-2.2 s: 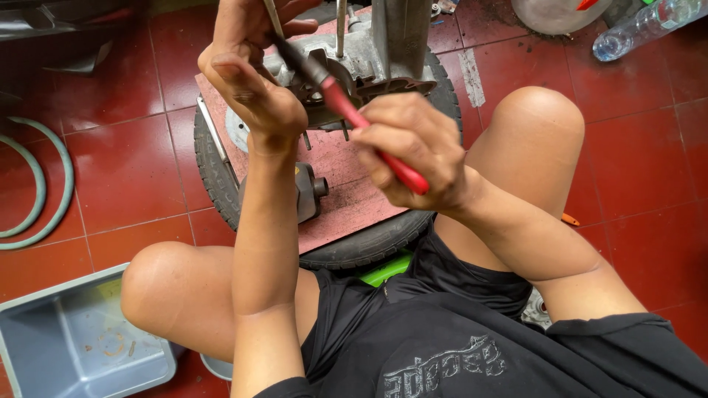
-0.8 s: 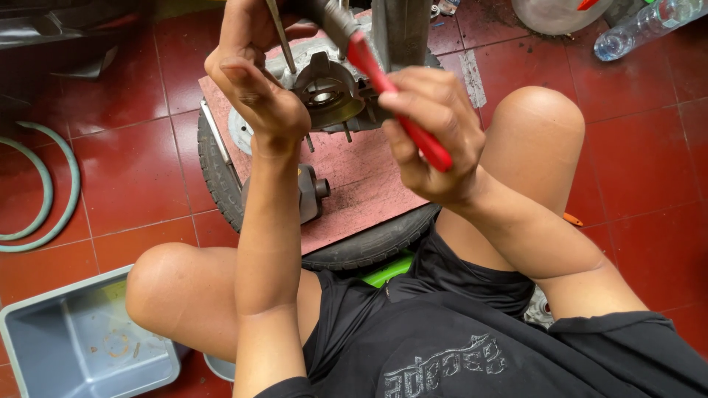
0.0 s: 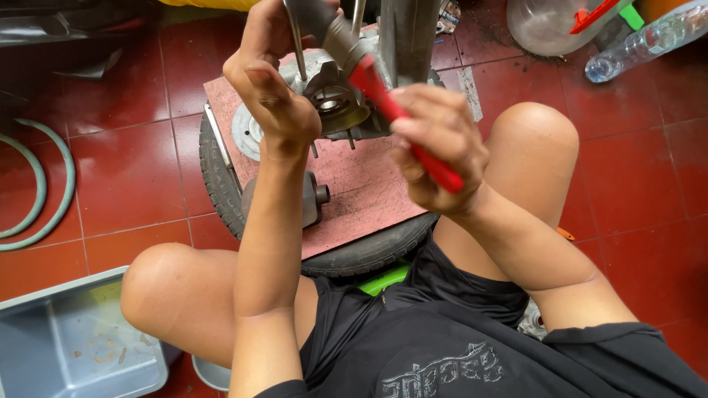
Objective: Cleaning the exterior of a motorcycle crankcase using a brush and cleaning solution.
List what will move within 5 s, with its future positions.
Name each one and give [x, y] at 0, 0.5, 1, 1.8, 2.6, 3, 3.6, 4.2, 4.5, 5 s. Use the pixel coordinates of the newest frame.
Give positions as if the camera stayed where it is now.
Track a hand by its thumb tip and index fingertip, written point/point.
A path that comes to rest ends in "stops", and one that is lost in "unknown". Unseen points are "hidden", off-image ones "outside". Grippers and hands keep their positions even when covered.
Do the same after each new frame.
red-handled paint brush: [378, 93] [398, 71] [381, 85] [419, 78] [373, 120] [399, 108] [387, 121] [420, 97] [374, 121] [360, 144]
metal motorcycle crankcase with long studs: [361, 86] [362, 80] [359, 82] [370, 78] [376, 71] [377, 72] [375, 72] [372, 76] [378, 71] [372, 74]
left hand: [249, 82]/outside [254, 79]/outside [256, 82]/outside [299, 19]/[300, 9] [308, 16]/[299, 0] [311, 17]/outside [308, 16]/outside [310, 21]/outside [282, 28]/outside [280, 31]/[302, 1]
right hand: [391, 140]/[398, 117] [396, 129]/[402, 107] [394, 129]/[401, 110] [424, 130]/[422, 106] [398, 158]/[392, 142] [414, 144]/[409, 124] [408, 152]/[404, 134] [436, 120]/[437, 99] [388, 142]/[390, 117] [379, 162]/[376, 147]

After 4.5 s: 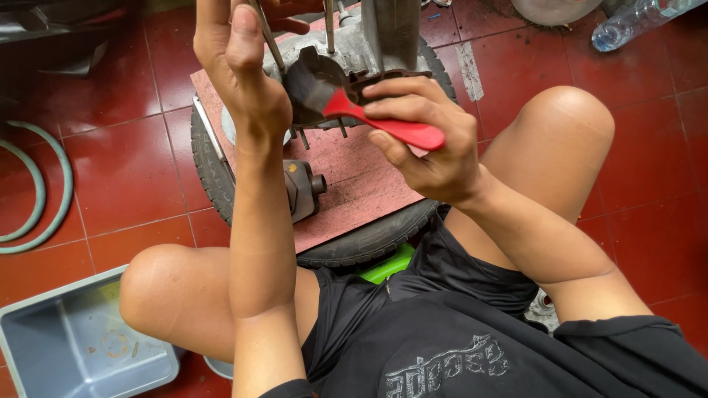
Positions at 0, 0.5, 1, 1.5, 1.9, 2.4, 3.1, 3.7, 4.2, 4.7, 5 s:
red-handled paint brush: [356, 112] [344, 137] [341, 130] [340, 142] [330, 138] [332, 135] [348, 123] [356, 130] [405, 124] [434, 78] [411, 120]
metal motorcycle crankcase with long studs: [356, 57] [350, 61] [353, 65] [356, 62] [356, 64] [356, 64] [357, 62] [355, 62] [355, 59] [370, 60] [372, 60]
left hand: [246, 15]/outside [244, 19]/outside [250, 17]/[271, 4] [250, 21]/outside [257, 20]/outside [252, 25]/outside [240, 25]/outside [253, 21]/outside [282, 22]/outside [297, 25]/outside [304, 23]/outside
right hand: [373, 134]/[373, 106] [366, 155]/[361, 139] [353, 159]/[345, 146] [349, 170]/[342, 155] [345, 174]/[334, 157] [352, 177]/[340, 163] [359, 168]/[348, 153] [351, 174]/[354, 160] [402, 156]/[406, 158] [452, 98]/[424, 83] [410, 138]/[413, 136]

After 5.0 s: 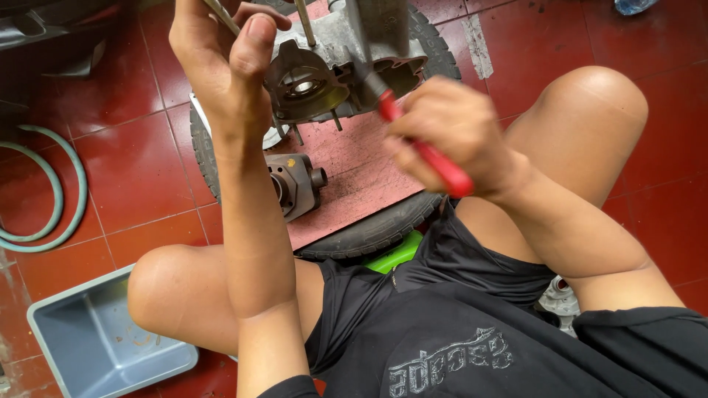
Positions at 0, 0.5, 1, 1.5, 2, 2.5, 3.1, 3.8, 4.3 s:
red-handled paint brush: [395, 114] [381, 125] [365, 107] [376, 108] [413, 114] [432, 109] [428, 81] [420, 64] [428, 56]
metal motorcycle crankcase with long studs: [344, 53] [339, 53] [341, 51] [336, 52] [336, 51] [332, 52] stops
left hand: [264, 20]/outside [261, 21]/outside [268, 20]/outside [260, 22]/outside [258, 19]/outside [259, 24]/outside [262, 23]/outside [285, 4]/outside [304, 6]/outside
right hand: [395, 133]/[397, 131] [385, 145]/[379, 140] [365, 151]/[356, 114] [381, 131]/[366, 107] [414, 146]/[406, 133] [413, 124]/[424, 113] [411, 102]/[419, 96] [404, 100]/[405, 81] [406, 87]/[409, 60]

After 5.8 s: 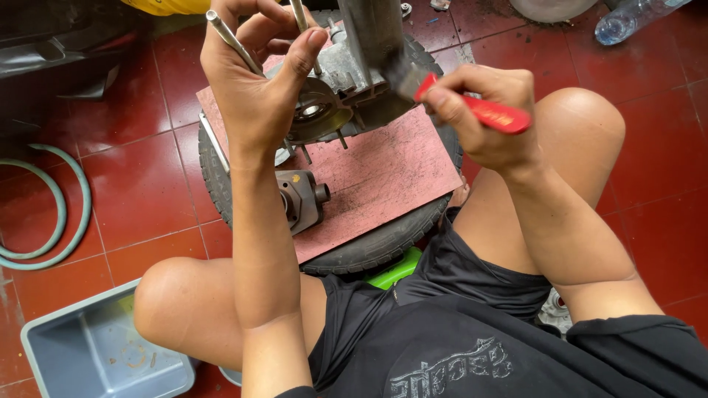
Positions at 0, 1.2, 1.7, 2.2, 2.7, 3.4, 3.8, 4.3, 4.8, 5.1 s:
red-handled paint brush: [448, 97] [457, 82] [476, 52] [424, 107] [446, 84] [477, 39] [477, 59] [419, 142] [400, 121] [385, 157]
right hand: [437, 92]/[431, 87] [448, 83]/[438, 71] [465, 59]/[456, 40] [421, 107]/[418, 85] [417, 99]/[420, 84] [465, 43]/[470, 25] [462, 60]/[461, 56] [409, 144]/[407, 140] [399, 131]/[401, 127] [396, 171]/[387, 165]

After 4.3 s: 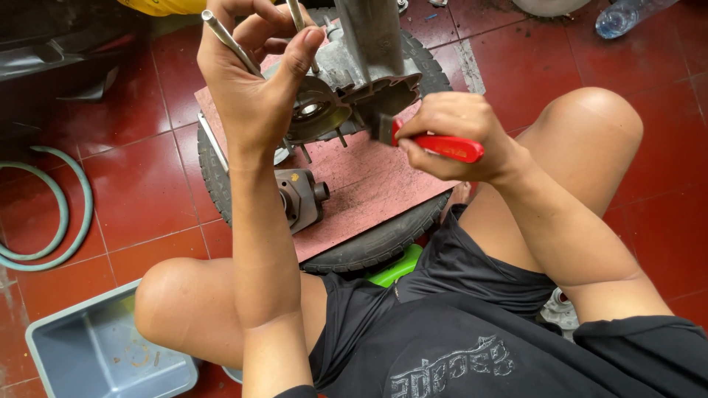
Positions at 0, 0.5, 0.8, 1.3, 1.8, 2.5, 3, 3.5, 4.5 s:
red-handled paint brush: [418, 138] [398, 117] [384, 154] [362, 205] [390, 120] [369, 145] [362, 139] [360, 143] [358, 157]
left hand: [318, 35]/[274, 21] [322, 33]/[280, 8] [317, 33]/[274, 8] [315, 33]/[275, 13] [321, 31]/[282, 10] [329, 34]/[290, 9] [325, 32]/[286, 11] [327, 31]/[288, 8] [330, 29]/[291, 8]
right hand: [407, 140]/[406, 136] [398, 127]/[399, 122] [395, 167]/[386, 162] [371, 217]/[367, 206] [387, 148]/[384, 121] [377, 165]/[367, 153] [389, 175]/[363, 149] [360, 147]/[351, 140] [356, 143]/[351, 135]

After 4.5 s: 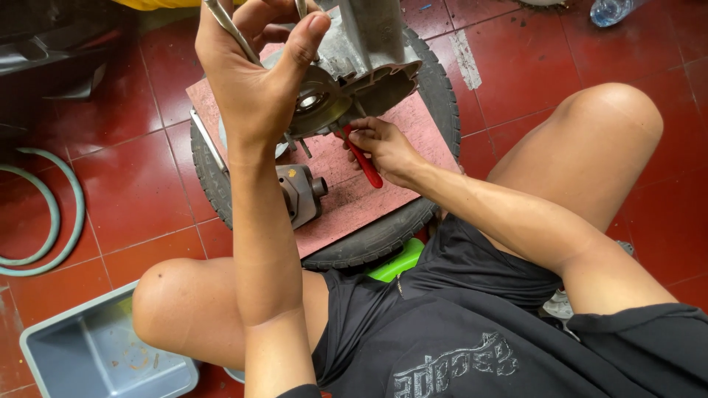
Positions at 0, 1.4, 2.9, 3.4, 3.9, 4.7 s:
red-handled paint brush: [356, 153] [366, 119] [406, 161] [393, 89] [407, 97] [378, 133]
metal motorcycle crankcase with long studs: [344, 62] [344, 60] [347, 61] [362, 61] [369, 60] [367, 59]
right hand: [354, 138]/[348, 130] [361, 108]/[358, 101] [407, 165]/[403, 152] [409, 114]/[397, 84] [420, 124]/[412, 104] [408, 155]/[383, 136]

